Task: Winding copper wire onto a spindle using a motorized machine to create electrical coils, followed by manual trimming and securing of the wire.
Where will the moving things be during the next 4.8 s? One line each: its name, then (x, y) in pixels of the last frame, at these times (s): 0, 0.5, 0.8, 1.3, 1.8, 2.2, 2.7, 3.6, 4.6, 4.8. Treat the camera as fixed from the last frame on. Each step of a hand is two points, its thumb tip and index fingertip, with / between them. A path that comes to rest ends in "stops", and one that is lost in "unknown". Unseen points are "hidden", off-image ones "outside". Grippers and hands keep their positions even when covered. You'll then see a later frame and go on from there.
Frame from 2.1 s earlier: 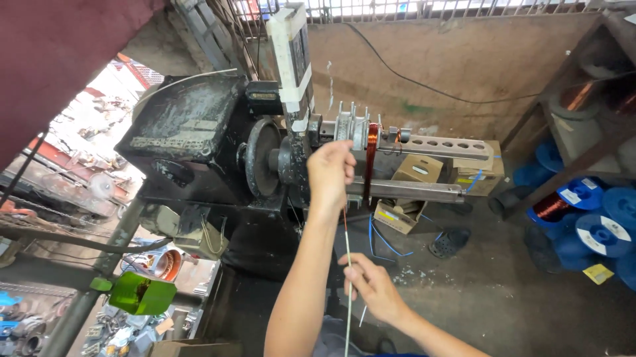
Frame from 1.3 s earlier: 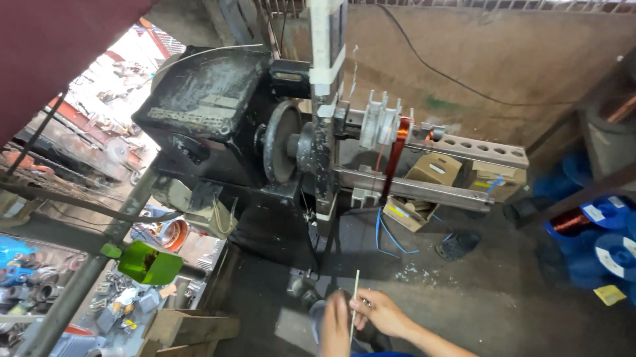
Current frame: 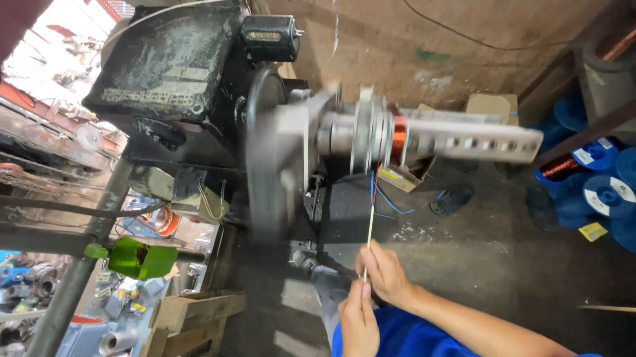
long cream wire guide sleeve: (369, 248) (364, 252) (363, 240) (369, 235) (366, 249) (365, 243) (363, 244) (368, 242) (365, 233) (367, 235)
copper wire strand: (375, 188) (374, 184) (373, 181) (373, 176) (372, 191) (373, 183) (370, 188) (375, 185) stops
left hand: (364, 287)/(372, 290) (363, 283)/(368, 280) (361, 269)/(367, 269) (362, 268)/(361, 246) (362, 274)/(367, 264) (358, 271)/(360, 256) (359, 271)/(359, 253) (362, 267)/(366, 254) (360, 261)/(360, 242) (359, 261)/(359, 243)
right hand: (363, 253)/(362, 270) (361, 255)/(361, 268) (360, 242)/(359, 256) (361, 244)/(361, 257) (357, 254)/(360, 267) (353, 249)/(355, 264) (353, 250)/(357, 264) (356, 246)/(359, 259) (355, 240)/(356, 253) (355, 240)/(357, 253)

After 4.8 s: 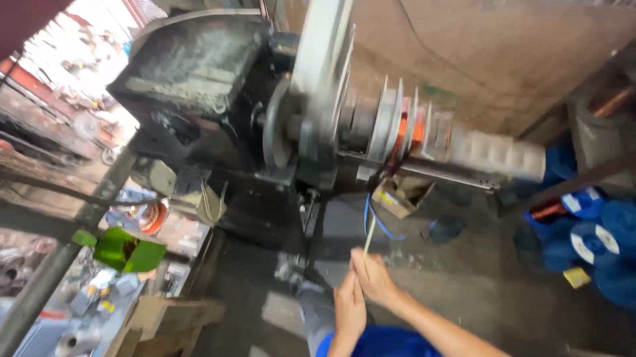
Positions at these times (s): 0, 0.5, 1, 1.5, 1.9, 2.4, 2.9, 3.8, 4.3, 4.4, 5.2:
long cream wire guide sleeve: (366, 250) (369, 243) (366, 243) (365, 242) (361, 247) (363, 243) (363, 248) (364, 245) (366, 236) stops
right hand: (354, 253)/(354, 267) (358, 248)/(355, 264) (355, 247)/(354, 264) (354, 246)/(352, 263) (351, 251)/(351, 267) (352, 251)/(351, 266) (354, 247)/(352, 266) (353, 247)/(352, 266) (357, 242)/(352, 260) stops

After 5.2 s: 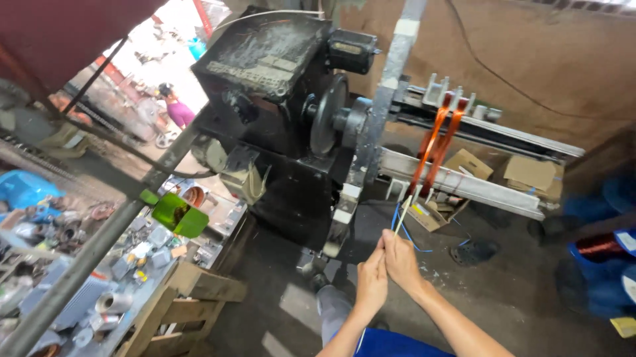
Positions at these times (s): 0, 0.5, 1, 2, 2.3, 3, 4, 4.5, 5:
long cream wire guide sleeve: (396, 230) (393, 233) (387, 255) (387, 258) (396, 245) (400, 230) (400, 252) (387, 267) (369, 278)
short white sleeve piece: hidden hidden (385, 289) (381, 285) (392, 280) hidden (385, 278) (389, 277) (393, 275)
copper wire strand: (413, 188) (410, 192) (408, 193) (407, 197) (418, 180) (421, 172) (421, 181) (403, 210) (390, 215)
left hand: (383, 255)/(391, 242) (379, 257)/(382, 237) (379, 255)/(376, 242) (331, 247)/(310, 251) (307, 242)/(294, 222) (384, 280)/(394, 284) (355, 198)/(336, 177) (345, 233)/(328, 217) (357, 209)/(341, 204)
right hand: (388, 233)/(381, 249) (383, 233)/(376, 251) (386, 233)/(379, 253) (381, 247)/(379, 268) (390, 233)/(382, 261) (393, 223)/(384, 251) (399, 233)/(396, 263) (378, 276)/(388, 289) (360, 289)/(375, 298)

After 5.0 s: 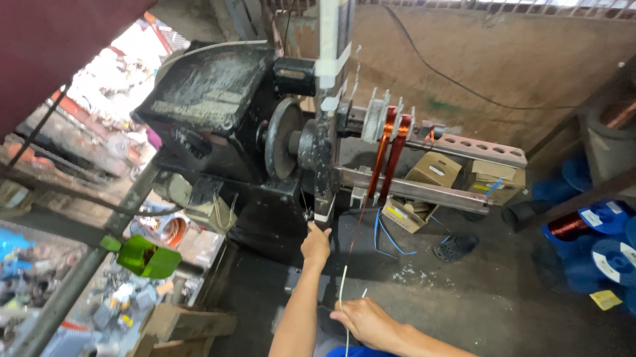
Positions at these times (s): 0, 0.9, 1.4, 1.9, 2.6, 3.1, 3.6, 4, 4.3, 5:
long cream wire guide sleeve: (341, 300) (344, 306) (344, 312) (343, 301) (344, 295) (344, 288) (345, 270) (352, 246) (345, 253) (348, 257)
short white sleeve piece: (364, 295) (361, 297) (351, 296) (350, 289) (352, 284) hidden hidden hidden (344, 294) hidden
metal winding spindle with crossbar and coil former: (356, 152) (338, 155) stops
copper wire strand: (355, 233) (357, 198) (356, 234) (360, 229) (359, 238) (362, 222) (360, 212) (364, 191) (358, 196) (361, 206)
left hand: (327, 228)/(312, 225) (351, 210)/(359, 211) (341, 347)/(352, 350) (337, 333)/(344, 334) (338, 329)/(340, 322) (337, 325)/(339, 317) (336, 313)/(343, 312) (340, 298)/(349, 296) (337, 303)/(346, 306) (338, 300)/(344, 299)
right hand: (332, 314)/(349, 321) (334, 312)/(335, 327) (332, 308)/(335, 326) (332, 297)/(345, 319) (334, 290)/(347, 309) (334, 285)/(348, 301) (335, 269)/(343, 290) (343, 249)/(347, 271) (339, 258)/(344, 278) (339, 262)/(344, 278)

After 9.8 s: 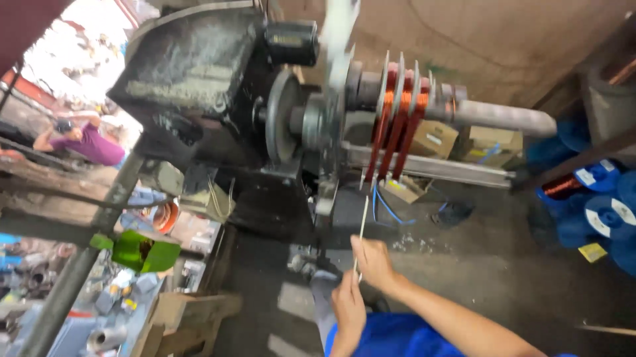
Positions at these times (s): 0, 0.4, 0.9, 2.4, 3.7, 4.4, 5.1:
long cream wire guide sleeve: (361, 236) (362, 241) (360, 240) (361, 236) (360, 230) (358, 250) (349, 298)
short white sleeve piece: hidden hidden hidden hidden (361, 275) (368, 291) (369, 279)
copper wire strand: (370, 183) (374, 190) (371, 189) (373, 179) (370, 181) (363, 183) (352, 228)
left hand: (355, 278)/(360, 277) (358, 278)/(363, 278) (356, 275)/(362, 274) (356, 273)/(359, 269) (355, 269)/(359, 268) (343, 1)/outside (311, 294)/(286, 276)
right hand: (355, 244)/(359, 258) (356, 242)/(360, 259) (355, 240)/(359, 258) (354, 239)/(357, 260) (353, 235)/(359, 252) (350, 244)/(363, 257) (340, 302)/(354, 319)

